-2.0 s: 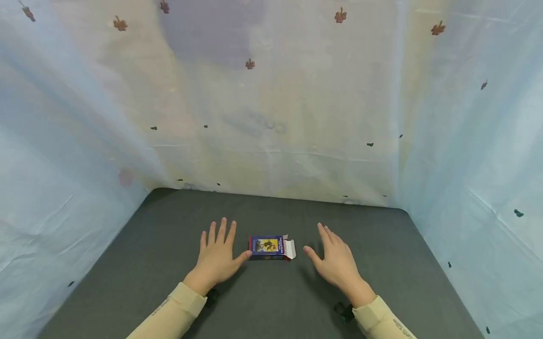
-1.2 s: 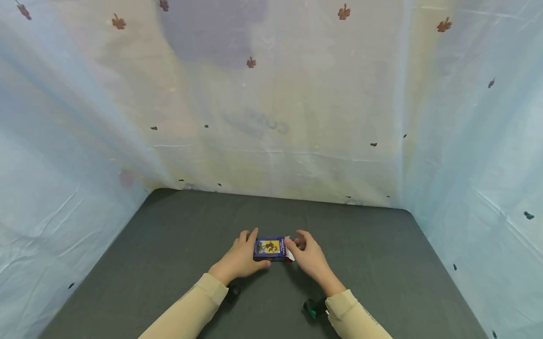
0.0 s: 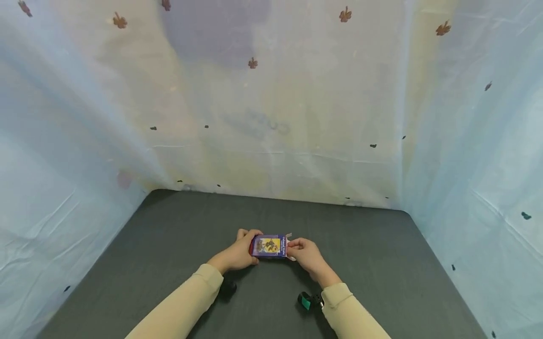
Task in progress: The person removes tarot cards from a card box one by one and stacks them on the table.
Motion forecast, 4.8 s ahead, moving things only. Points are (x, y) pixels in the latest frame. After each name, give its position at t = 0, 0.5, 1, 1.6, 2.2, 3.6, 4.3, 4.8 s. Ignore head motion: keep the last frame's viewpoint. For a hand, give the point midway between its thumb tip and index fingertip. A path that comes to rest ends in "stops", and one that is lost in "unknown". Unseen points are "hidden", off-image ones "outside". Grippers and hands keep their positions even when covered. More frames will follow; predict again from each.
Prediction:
yellow tarot card with red figure: hidden hidden hidden (289, 244) (293, 247) (323, 244) stops
right hand: (282, 250) (283, 252) (284, 251) (289, 247) (297, 242) (329, 249) (330, 258) (331, 258)

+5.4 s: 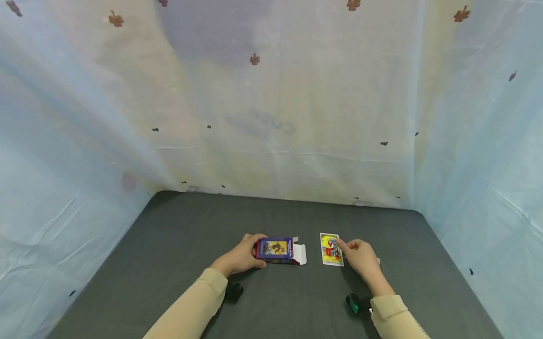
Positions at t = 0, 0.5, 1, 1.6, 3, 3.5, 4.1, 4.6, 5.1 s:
right hand: (339, 248) (301, 249) (292, 251) (291, 258) (292, 260) (292, 256) (309, 249) (302, 246) (307, 248)

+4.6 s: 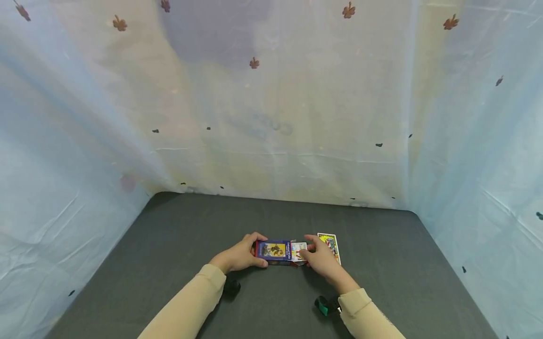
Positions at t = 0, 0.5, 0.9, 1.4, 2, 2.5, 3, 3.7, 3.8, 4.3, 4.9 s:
blue tarot card with standing figure: (298, 251) (302, 251) (307, 255) (304, 259) (304, 256) (327, 240) (328, 244) stops
right hand: (299, 245) (305, 247) (311, 252) (307, 257) (308, 255) (331, 242) (333, 245) (336, 246) stops

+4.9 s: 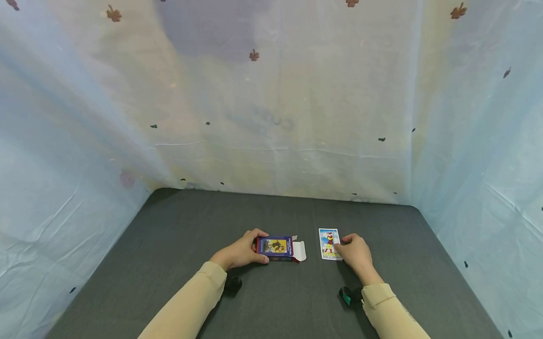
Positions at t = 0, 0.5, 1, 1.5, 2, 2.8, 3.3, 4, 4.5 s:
right hand: (337, 246) (338, 245) (338, 245) (338, 239) (302, 241) (290, 249) (290, 251) (303, 243) (309, 243)

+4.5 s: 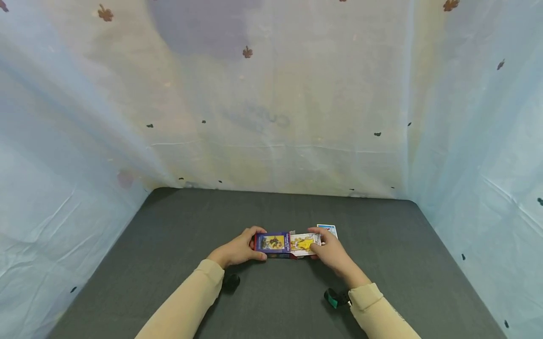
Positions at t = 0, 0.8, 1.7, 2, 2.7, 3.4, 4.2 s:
pale tarot card with golden figure: (304, 244) (305, 251) (317, 243) (326, 232) (329, 234) stops
right hand: (307, 239) (306, 247) (319, 241) (330, 233) (332, 236) (334, 237) (334, 241)

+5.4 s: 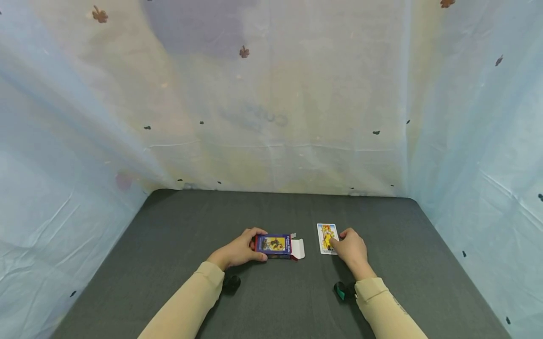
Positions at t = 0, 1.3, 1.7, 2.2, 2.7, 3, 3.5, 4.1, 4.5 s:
right hand: (334, 241) (302, 234) (292, 242) (289, 248) (288, 251) (288, 252) (288, 251) (294, 246) (303, 237)

